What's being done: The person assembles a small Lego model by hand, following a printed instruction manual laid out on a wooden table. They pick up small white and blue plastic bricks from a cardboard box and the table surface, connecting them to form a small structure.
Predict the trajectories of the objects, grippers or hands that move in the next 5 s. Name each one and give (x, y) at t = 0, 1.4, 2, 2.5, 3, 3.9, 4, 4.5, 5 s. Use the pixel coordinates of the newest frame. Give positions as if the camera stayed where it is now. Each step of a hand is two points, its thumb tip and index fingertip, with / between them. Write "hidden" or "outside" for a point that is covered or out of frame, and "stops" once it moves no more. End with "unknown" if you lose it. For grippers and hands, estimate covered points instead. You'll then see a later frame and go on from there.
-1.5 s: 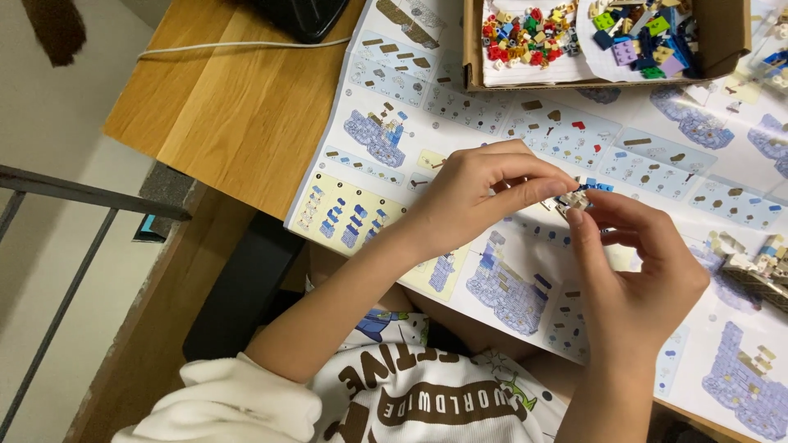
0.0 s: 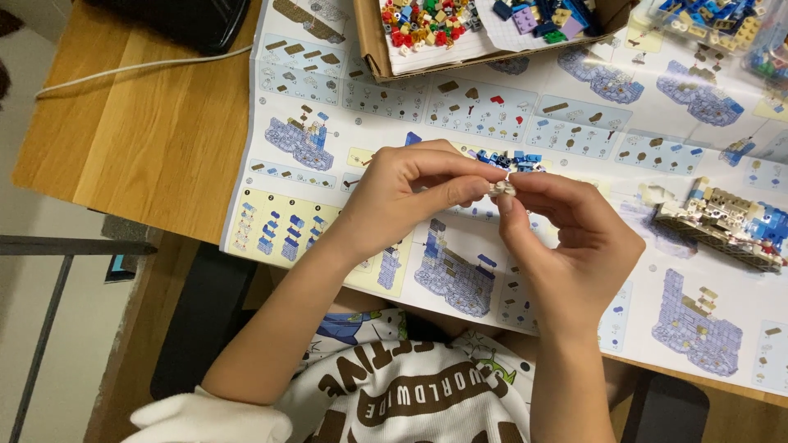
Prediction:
small white and blue brick assembly: (501, 188) (485, 190) (485, 191) (489, 193) (481, 202) (485, 198) (485, 201) (485, 212) (479, 194)
left hand: (482, 187)/(500, 171) (481, 184)/(494, 142) (475, 185)/(473, 140) (479, 188)/(469, 147) (472, 194)/(465, 157) (476, 198)/(471, 162) (476, 200)/(474, 160) (473, 211)/(475, 165) (472, 198)/(472, 159)
right hand: (504, 194)/(517, 180) (490, 194)/(495, 173) (487, 187)/(496, 172) (483, 195)/(506, 182) (482, 193)/(490, 190) (482, 188)/(483, 181) (480, 188)/(486, 181) (475, 194)/(485, 189) (482, 196)/(509, 161)

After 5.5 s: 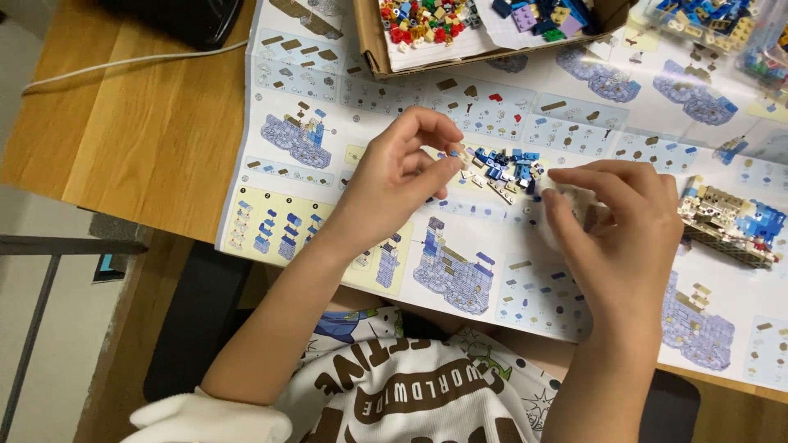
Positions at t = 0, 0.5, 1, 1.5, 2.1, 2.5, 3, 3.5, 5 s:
tiny blue brick: hidden hidden hidden (480, 153) (478, 159) (478, 157) (467, 153) stops
left hand: (458, 162)/(456, 141) (454, 150)/(445, 131) (456, 151)/(442, 134) (456, 154)/(445, 140) (448, 154)/(439, 137) (445, 154)/(440, 136) (456, 166)/(451, 141) (459, 165)/(452, 141) (462, 171)/(447, 155)
right hand: (552, 192)/(549, 178) (542, 170)/(539, 145) (541, 169)/(537, 154) (491, 148)/(490, 140) (490, 158)/(488, 147) (486, 155)/(491, 148) (477, 153)/(482, 151) (473, 171)/(478, 149) (470, 167)/(475, 156)

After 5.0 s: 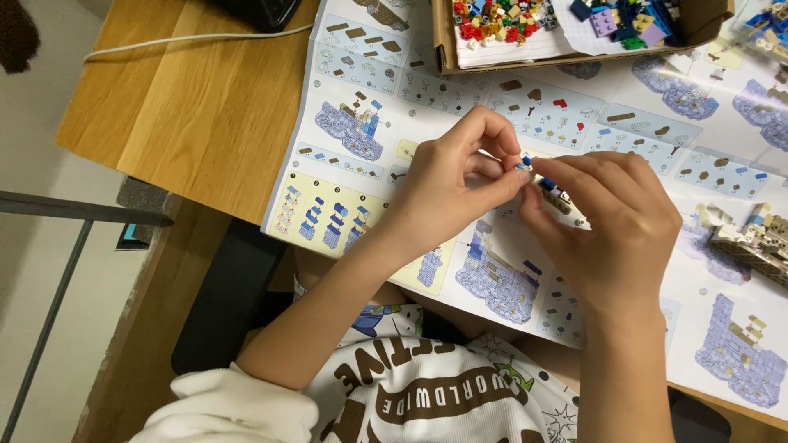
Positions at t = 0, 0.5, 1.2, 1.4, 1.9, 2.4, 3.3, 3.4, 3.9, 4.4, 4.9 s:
small white and blue brick assembly: (524, 164) (528, 165) (540, 161) (542, 163) (546, 172) (547, 172) (550, 155) (551, 155) (548, 161) (551, 167) (556, 157)
tiny blue brick: (526, 160) (526, 162) (541, 156) (544, 158) (548, 169) (552, 169) (551, 153) (552, 155) (549, 157) (555, 166) (550, 152)
left hand: (525, 177)/(512, 159) (525, 174)/(510, 151) (538, 172)/(512, 150) (538, 174)/(510, 153) (542, 181)/(506, 178) (543, 184)/(514, 184) (543, 172)/(520, 151) (544, 171)/(520, 148) (542, 175)/(504, 166) (542, 180)/(503, 185) (553, 165)/(521, 142)
right hand: (529, 173)/(538, 163) (543, 172)/(544, 165) (548, 176)/(557, 162) (554, 174)/(558, 164) (554, 181)/(557, 170) (556, 180)/(555, 171) (559, 169)/(563, 159) (560, 168)/(564, 158) (558, 171)/(556, 162) (557, 178)/(555, 169) (553, 177)/(572, 157)

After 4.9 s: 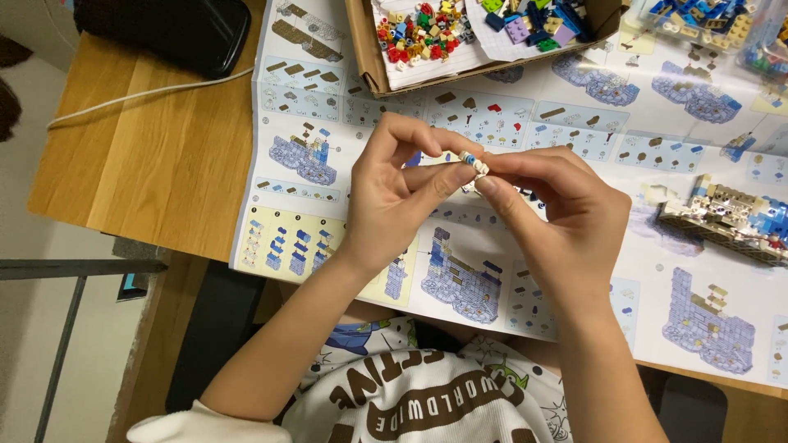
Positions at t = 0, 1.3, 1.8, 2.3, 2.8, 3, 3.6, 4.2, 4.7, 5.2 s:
small white and blue brick assembly: (474, 164) (490, 171) (551, 178) (600, 159) (601, 159) (602, 158) (590, 159) (586, 159) (562, 167) (560, 167)
tiny blue brick: (469, 160) (482, 172) (542, 178) (589, 156) (591, 156) (592, 156) (580, 157) (577, 159) (554, 168) (551, 168)
left hand: (469, 172)/(435, 156) (476, 186)/(479, 157) (474, 182)/(484, 165) (476, 186)/(485, 152) (500, 156)/(531, 148) (510, 167)/(526, 165) (473, 173)/(483, 158) (478, 174)/(511, 156) (499, 184)/(521, 166) (510, 181)/(505, 179)
right hand: (479, 182)/(492, 161) (495, 179)/(503, 172) (554, 177)/(566, 174) (599, 161)/(611, 161) (599, 160)/(611, 158) (600, 158)/(614, 157) (589, 162)/(600, 159) (588, 164)/(594, 156) (568, 171)/(571, 171) (566, 172)/(571, 172)

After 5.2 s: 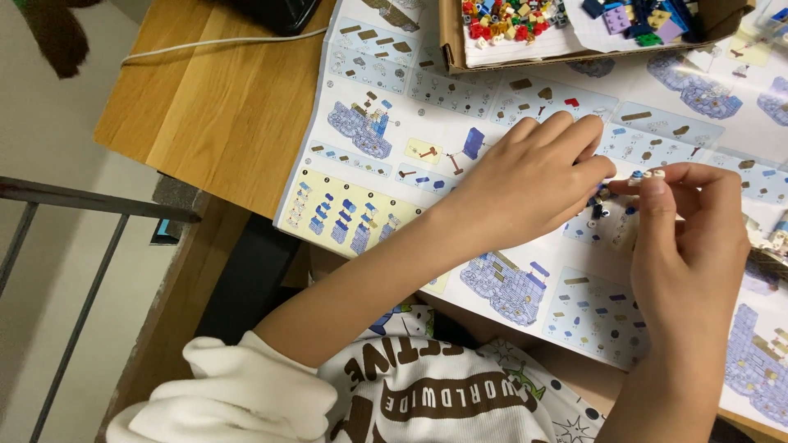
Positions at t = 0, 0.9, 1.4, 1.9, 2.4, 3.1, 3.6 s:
small white and blue brick assembly: (649, 175) (662, 176) (657, 178) (684, 173) (677, 177) (696, 172) (696, 175)
tiny blue brick: (638, 175) (650, 176) (646, 178) (672, 172) (665, 177) (683, 172) (683, 173)
left hand: (585, 182)/(580, 179) (562, 164)/(603, 156) (556, 166)/(590, 165) (570, 165)/(587, 172) (548, 162)/(586, 145) (542, 186)/(611, 149) (585, 135)/(581, 166)
right hand: (656, 181)/(661, 182) (673, 181)/(674, 179) (668, 183)/(670, 182) (692, 179)/(699, 175) (686, 184)/(684, 182) (702, 181)/(702, 178) (706, 182)/(704, 179)

